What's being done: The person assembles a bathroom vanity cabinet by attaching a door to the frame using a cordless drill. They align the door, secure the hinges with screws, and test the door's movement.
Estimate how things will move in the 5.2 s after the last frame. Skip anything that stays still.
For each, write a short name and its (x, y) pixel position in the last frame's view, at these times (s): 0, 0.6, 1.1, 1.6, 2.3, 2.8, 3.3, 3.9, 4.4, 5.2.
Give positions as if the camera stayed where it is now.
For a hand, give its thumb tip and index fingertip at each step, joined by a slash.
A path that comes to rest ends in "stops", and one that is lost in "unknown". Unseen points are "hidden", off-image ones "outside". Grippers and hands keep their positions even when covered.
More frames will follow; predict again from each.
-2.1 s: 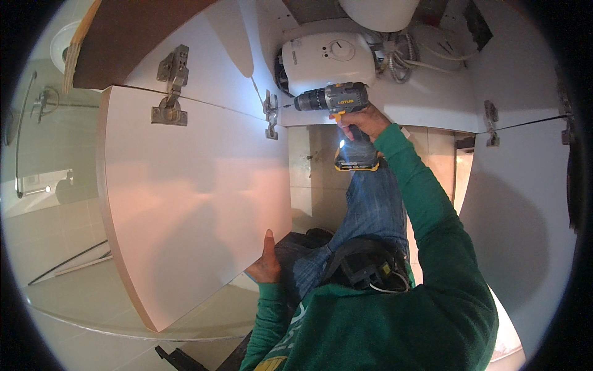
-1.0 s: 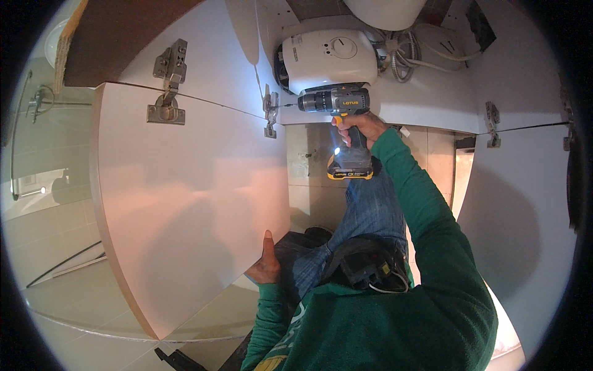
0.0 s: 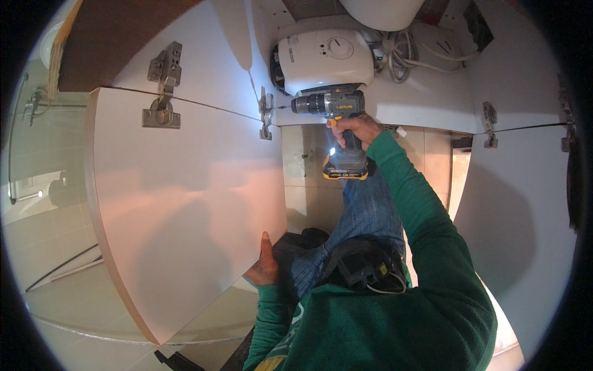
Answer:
grey and yellow cordless drill: (340, 114) (338, 110) (340, 107) (335, 118) (433, 147) (434, 158) (431, 163) (383, 151) (374, 175) (382, 164)
small dark screw: hidden hidden hidden hidden hidden hidden hidden (283, 126) (281, 126) (301, 119)
left hand: (267, 236)/(248, 231) (264, 235)/(249, 231) (268, 235)/(248, 231) (262, 236)/(246, 233) (330, 116)/(325, 113) (336, 105)/(331, 104) (326, 109)/(322, 107) (278, 134)/(282, 130) (285, 119)/(291, 116) (296, 118)/(305, 117)
right hand: (333, 129)/(328, 127) (330, 125)/(325, 122) (332, 121)/(329, 120) (326, 134)/(320, 127) (425, 157)/(432, 144) (427, 164)/(431, 151) (424, 171)/(427, 158) (377, 157)/(370, 159) (378, 149)/(371, 153) (381, 151)/(372, 153)

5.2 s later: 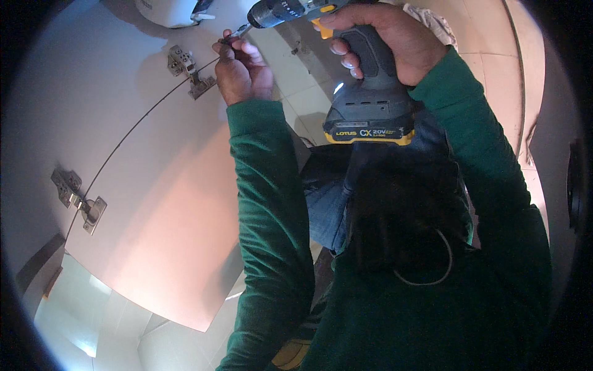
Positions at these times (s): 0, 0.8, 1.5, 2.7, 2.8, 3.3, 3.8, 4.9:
grey and yellow cordless drill: (347, 42) (298, 54) (292, 41) (279, 29) (278, 22) (276, 19) (274, 14) (274, 14)
small dark screw: (222, 41) (204, 61) hidden hidden hidden hidden (193, 54) (196, 52)
left hand: (217, 44)/(225, 35) (202, 53)/(204, 51) (198, 55)/(200, 51) (189, 55)/(191, 49) (190, 56)/(191, 50) (194, 55)/(194, 50) (198, 52)/(199, 49) (206, 53)/(207, 45)
right hand: (328, 23)/(320, 32) (287, 75)/(295, 78) (276, 66)/(277, 62) (265, 48)/(269, 49) (263, 42)/(266, 46) (263, 39)/(262, 42) (264, 34)/(260, 37) (262, 34)/(257, 37)

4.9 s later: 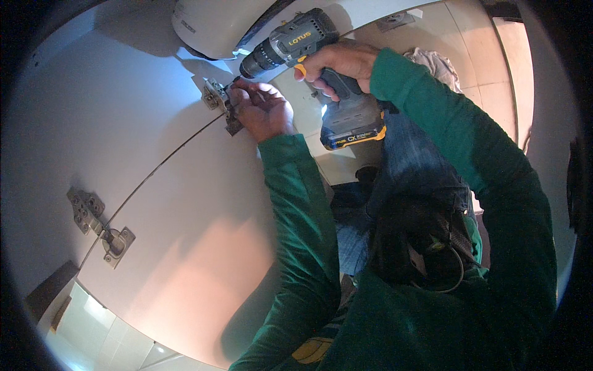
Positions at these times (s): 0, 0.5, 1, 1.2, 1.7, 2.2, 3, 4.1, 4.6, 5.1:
grey and yellow cordless drill: (316, 59) (305, 60) (308, 66) (304, 59) (301, 61) (326, 60) (465, 67) (465, 79) (385, 96) (370, 100)
small dark screw: hidden hidden hidden hidden hidden hidden hidden hidden (255, 116) (240, 107)
left hand: (236, 90)/(236, 82) (280, 78)/(295, 67) (256, 62)/(292, 58) (268, 58)/(298, 54) (269, 58)/(294, 52) (277, 101)/(270, 78) (264, 111)/(249, 100) (317, 45)/(310, 44) (268, 123)/(256, 114) (244, 120)/(240, 109)
right hand: (306, 78)/(297, 80) (300, 77)/(301, 83) (290, 70)/(296, 76) (296, 81)/(307, 88) (293, 81)/(306, 90) (315, 71)/(319, 78) (447, 89)/(445, 58) (463, 103)/(451, 74) (388, 126)/(360, 94) (373, 132)/(347, 104)

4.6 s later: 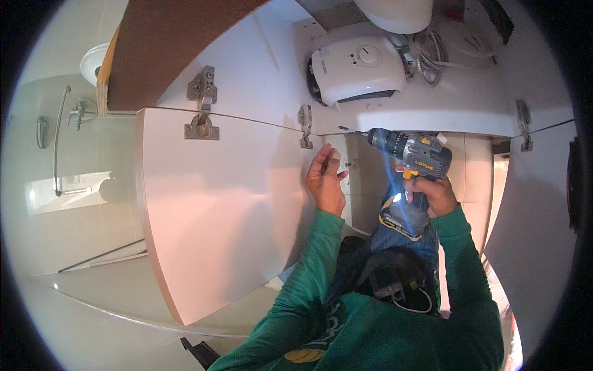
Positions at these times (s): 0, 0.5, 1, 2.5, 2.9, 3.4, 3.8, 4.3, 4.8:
grey and yellow cordless drill: (417, 169) (408, 168) (404, 168) (379, 141) (375, 131) stops
small dark screw: (329, 147) (322, 135) (319, 135) (311, 117) stops
left hand: (335, 156)/(328, 146) (320, 145)/(320, 136) (320, 139)/(320, 134) (310, 119)/(315, 115) (303, 120)/(312, 114) (305, 117)/(312, 112) (329, 113)/(336, 113) (348, 109)/(350, 108) (344, 111)/(348, 112)
right hand: (412, 185)/(404, 163) (402, 186)/(394, 166) (400, 186)/(391, 166) (376, 155)/(367, 140) (372, 144)/(361, 135) (373, 139)/(363, 133) (374, 140)/(366, 138) stops

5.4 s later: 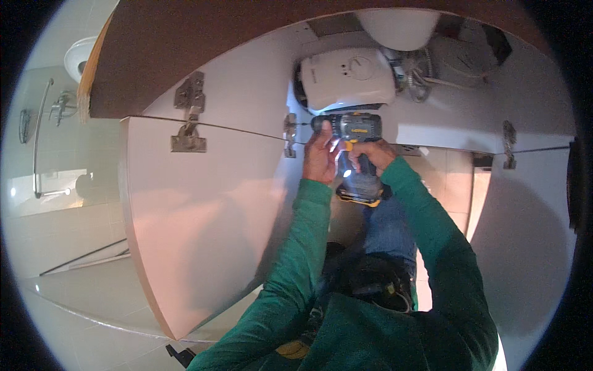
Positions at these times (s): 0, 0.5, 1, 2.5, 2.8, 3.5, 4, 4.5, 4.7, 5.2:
grey and yellow cordless drill: (356, 140) (446, 172) (455, 197) (375, 195) (369, 176) (322, 221) (314, 223) (357, 154) (342, 121) (339, 90)
small dark screw: hidden hidden hidden (268, 131) (257, 120) (227, 146) (203, 135) (220, 106) (202, 102) (208, 95)
left hand: (323, 125)/(330, 124) (350, 124)/(349, 117) (349, 125)/(348, 123) (258, 133)/(272, 131) (246, 125)/(260, 119) (226, 149)/(235, 145) (200, 144)/(211, 134) (217, 113)/(225, 100) (196, 107)/(207, 96) (204, 97)/(210, 88)
right hand: (351, 151)/(353, 155) (437, 187)/(438, 170) (449, 206)/(451, 189) (370, 219)/(372, 190) (361, 208)/(360, 182) (325, 252)/(323, 204) (318, 245)/(319, 199) (347, 192)/(344, 165) (342, 162)/(325, 133) (350, 130)/(326, 97)

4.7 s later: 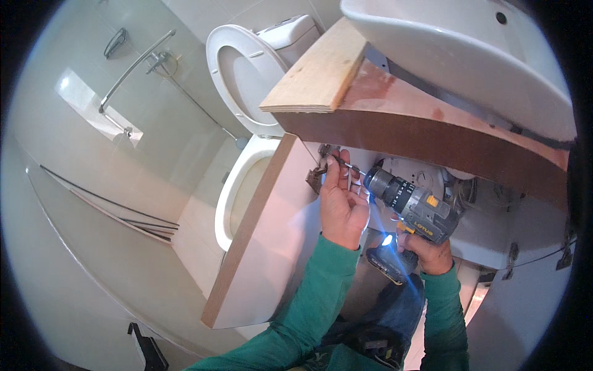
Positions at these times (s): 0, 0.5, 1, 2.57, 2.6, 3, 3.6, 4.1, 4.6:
grey and yellow cordless drill: (415, 214) (426, 195) (430, 195) (420, 191) (420, 191) (417, 190) (414, 187) (475, 259) (468, 294)
left hand: (330, 158)/(337, 154) (334, 154)/(339, 149) (339, 150)/(345, 144) (397, 158)/(400, 161) (396, 157)/(400, 161) (393, 158)/(402, 162) (379, 161)/(389, 162) (385, 223)/(382, 219) (413, 225)/(410, 222)
right hand: (406, 240)/(401, 218) (424, 220)/(416, 195) (427, 215)/(418, 192) (420, 204)/(415, 194) (419, 204)/(415, 194) (421, 206)/(414, 200) (408, 202)/(406, 196) (462, 275)/(465, 258) (460, 304)/(463, 290)

